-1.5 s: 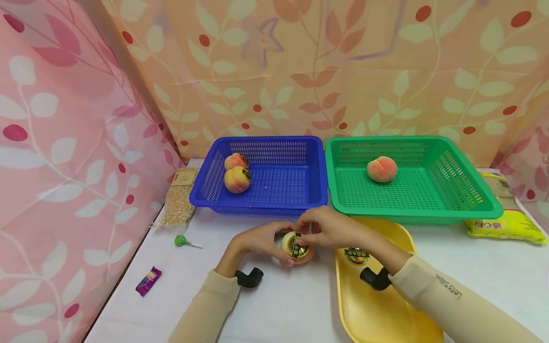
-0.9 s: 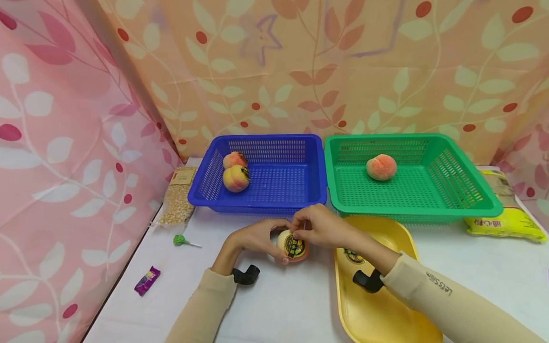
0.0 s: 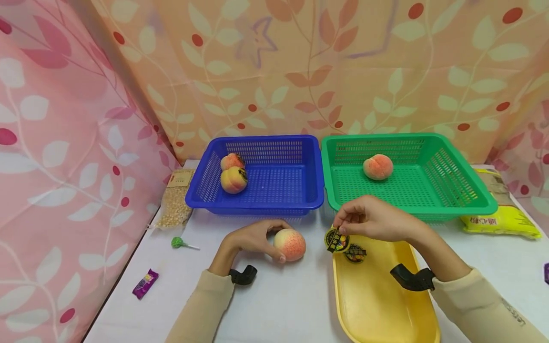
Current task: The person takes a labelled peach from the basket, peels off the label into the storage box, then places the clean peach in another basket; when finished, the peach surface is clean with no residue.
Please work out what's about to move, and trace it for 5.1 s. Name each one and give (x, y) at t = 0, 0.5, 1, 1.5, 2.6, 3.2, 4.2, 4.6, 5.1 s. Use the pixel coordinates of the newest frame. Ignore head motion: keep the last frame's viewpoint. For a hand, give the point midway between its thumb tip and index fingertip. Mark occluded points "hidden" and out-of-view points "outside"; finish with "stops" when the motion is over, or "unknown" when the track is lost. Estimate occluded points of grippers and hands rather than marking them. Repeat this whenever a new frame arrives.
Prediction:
cream and pink peach: (290, 245) (289, 244) (289, 244) (290, 243) (291, 247) (309, 221) (358, 158) (368, 158) (378, 163)
round black and gold label: (336, 240) (354, 271) (358, 277) (365, 280) stops
left hand: (288, 250) (288, 249) (288, 249) (288, 249) (290, 253) (309, 227) (357, 161) (367, 159) (376, 165)
right hand: (337, 233) (354, 265) (357, 272) (355, 271) (436, 182) (458, 180) stops

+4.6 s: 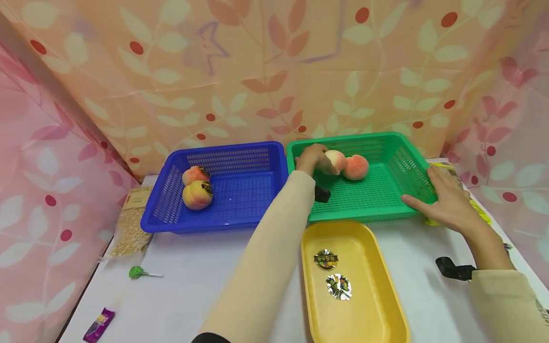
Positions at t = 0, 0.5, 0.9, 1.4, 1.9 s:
cream and pink peach: (334, 162) (343, 166) stops
left hand: (333, 162) (342, 167) (346, 166) (346, 164) (351, 135)

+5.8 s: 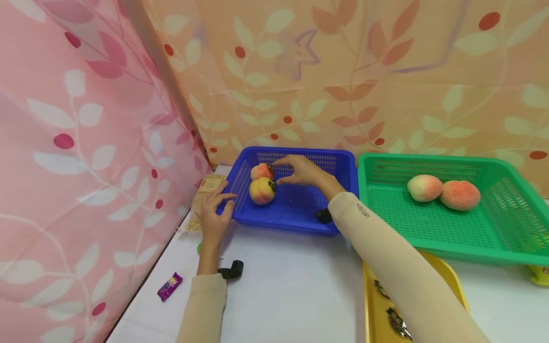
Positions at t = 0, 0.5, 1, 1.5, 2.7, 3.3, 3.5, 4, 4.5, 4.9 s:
yellow peach: (262, 191) (262, 191) (269, 193) (266, 194) (288, 196) (285, 185) (289, 174) (308, 195) (296, 232) (292, 259)
round black and gold label: (272, 186) (271, 184) hidden hidden (283, 205) (274, 185) (278, 171) (299, 186) (290, 221) (286, 252)
right hand: (273, 175) (264, 187) (276, 192) (268, 191) (289, 198) (283, 186) (287, 175) (308, 195) (292, 232) (290, 261)

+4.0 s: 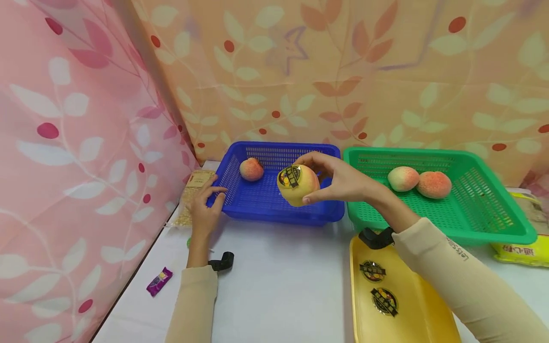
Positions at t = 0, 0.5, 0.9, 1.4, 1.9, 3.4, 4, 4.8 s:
yellow peach: (298, 185) (287, 221) (284, 247) (285, 260) (292, 257) (298, 263) stops
round black and gold label: (290, 177) (281, 211) (277, 241) (278, 253) (290, 249) (300, 259) (303, 261) (347, 242)
left hand: (222, 192) (222, 191) (223, 190) (225, 186) (260, 226) (295, 263) stops
right hand: (298, 185) (283, 221) (282, 249) (283, 262) (293, 257) (298, 255) (298, 254) (346, 233)

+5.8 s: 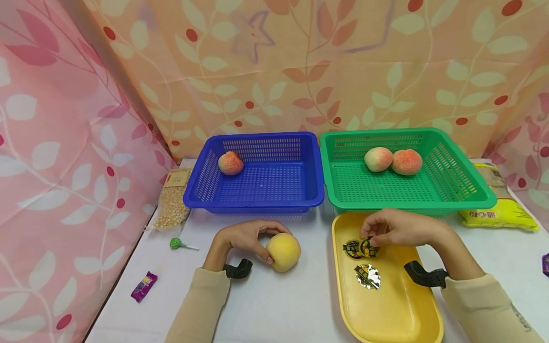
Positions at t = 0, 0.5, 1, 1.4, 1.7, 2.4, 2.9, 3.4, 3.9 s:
yellow peach: (283, 251) (283, 251) (284, 252) (283, 251) (283, 251) (279, 254) (281, 233) (325, 167) (358, 138)
right hand: (367, 245) (371, 247) (372, 249) (371, 250) (369, 244) (436, 177) (458, 179) stops

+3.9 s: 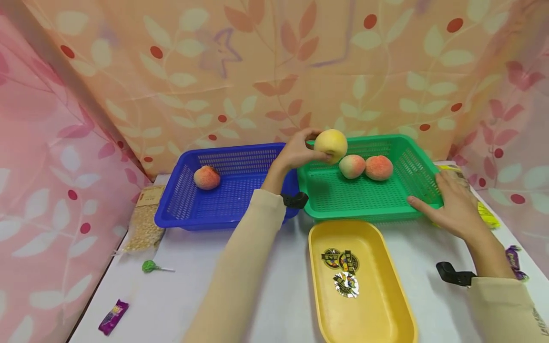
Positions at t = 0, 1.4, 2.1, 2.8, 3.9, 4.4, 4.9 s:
yellow peach: (330, 146) (327, 173) (328, 172) (329, 174) (325, 172) stops
left hand: (328, 145) (326, 171) (326, 169) (331, 167) (328, 160) (330, 162) (331, 140)

